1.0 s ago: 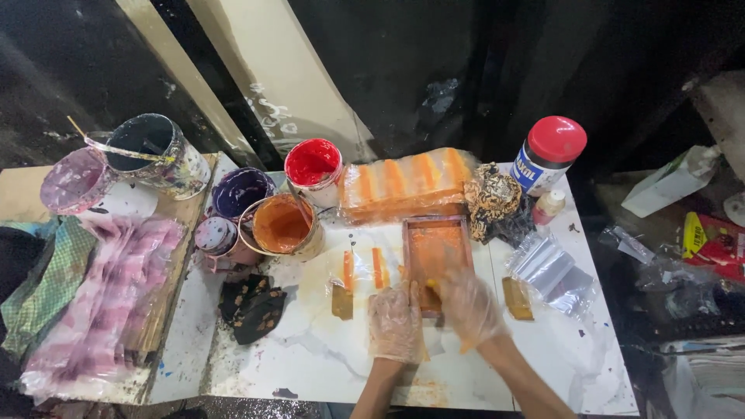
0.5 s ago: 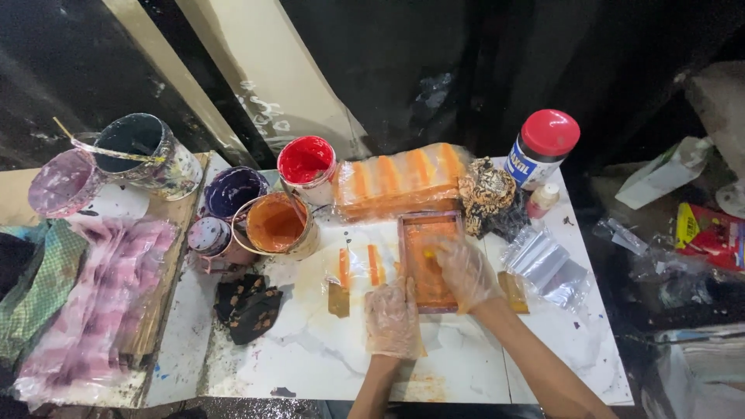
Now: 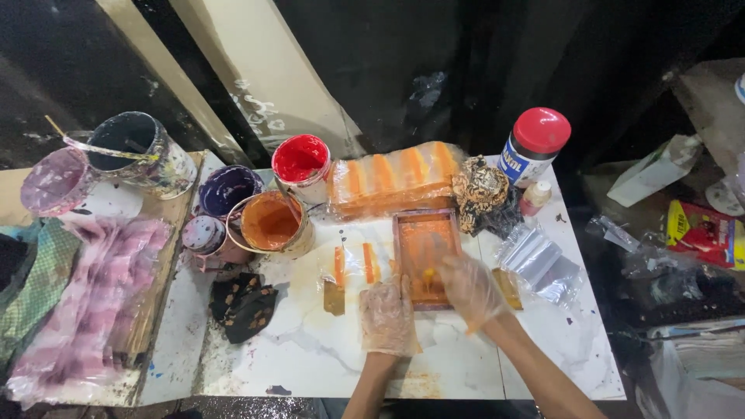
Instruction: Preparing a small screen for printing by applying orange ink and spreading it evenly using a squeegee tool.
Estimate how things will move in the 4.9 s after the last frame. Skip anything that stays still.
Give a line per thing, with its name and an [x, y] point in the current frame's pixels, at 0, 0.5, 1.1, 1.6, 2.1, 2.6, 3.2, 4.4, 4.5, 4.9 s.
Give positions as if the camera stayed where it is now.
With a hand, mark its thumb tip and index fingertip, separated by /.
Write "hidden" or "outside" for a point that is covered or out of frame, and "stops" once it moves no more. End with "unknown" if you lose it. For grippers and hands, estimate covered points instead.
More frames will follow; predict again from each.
small wooden printing screen with orange ink: [428, 257] [431, 262] [428, 261] [433, 257] [465, 236] [420, 315] [422, 338] stops
small yellow squeegee: [430, 275] [421, 219] [423, 215] [423, 215] [451, 179] [375, 277] [369, 326] stops
clear plastic sheet with orange stripes: [375, 261] [375, 261] [375, 261] [375, 261] [375, 261] [375, 261] [375, 261] [396, 244] [403, 231] [404, 168]
left hand: [402, 283]/[398, 272] [405, 281]/[393, 263] [335, 259]/[334, 270] [320, 262]/[316, 259] [316, 263]/[312, 256] [311, 264]/[308, 259] [321, 257]/[320, 260] [328, 252]/[319, 241] [327, 238]/[318, 226] [333, 165]/[330, 152]
right hand: [451, 306]/[427, 272] [440, 222]/[434, 206] [450, 267]/[458, 274] [464, 262]/[466, 261] [490, 240]/[497, 229] [442, 293]/[436, 286] [449, 251]/[445, 243] [467, 229]/[472, 211] [480, 214]/[486, 197] [468, 150]/[472, 130]

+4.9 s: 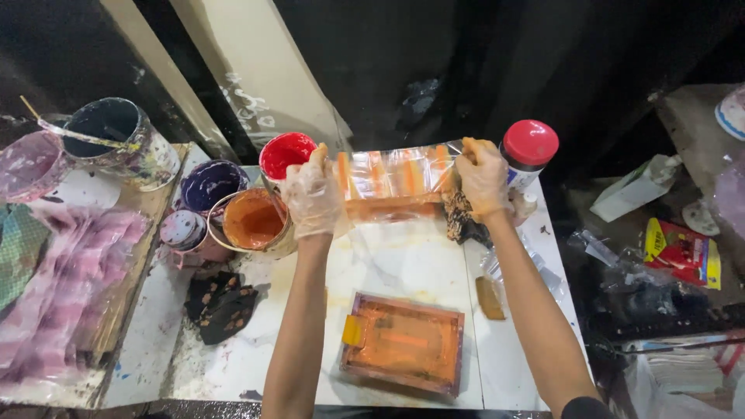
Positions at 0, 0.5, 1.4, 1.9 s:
left hand: [325, 166]/[322, 152] [322, 151]/[322, 147] [423, 218]/[431, 224] [384, 224]/[390, 231]
right hand: [460, 159]/[465, 140] [448, 158]/[452, 146] [397, 162]/[444, 112] [414, 172]/[402, 196]

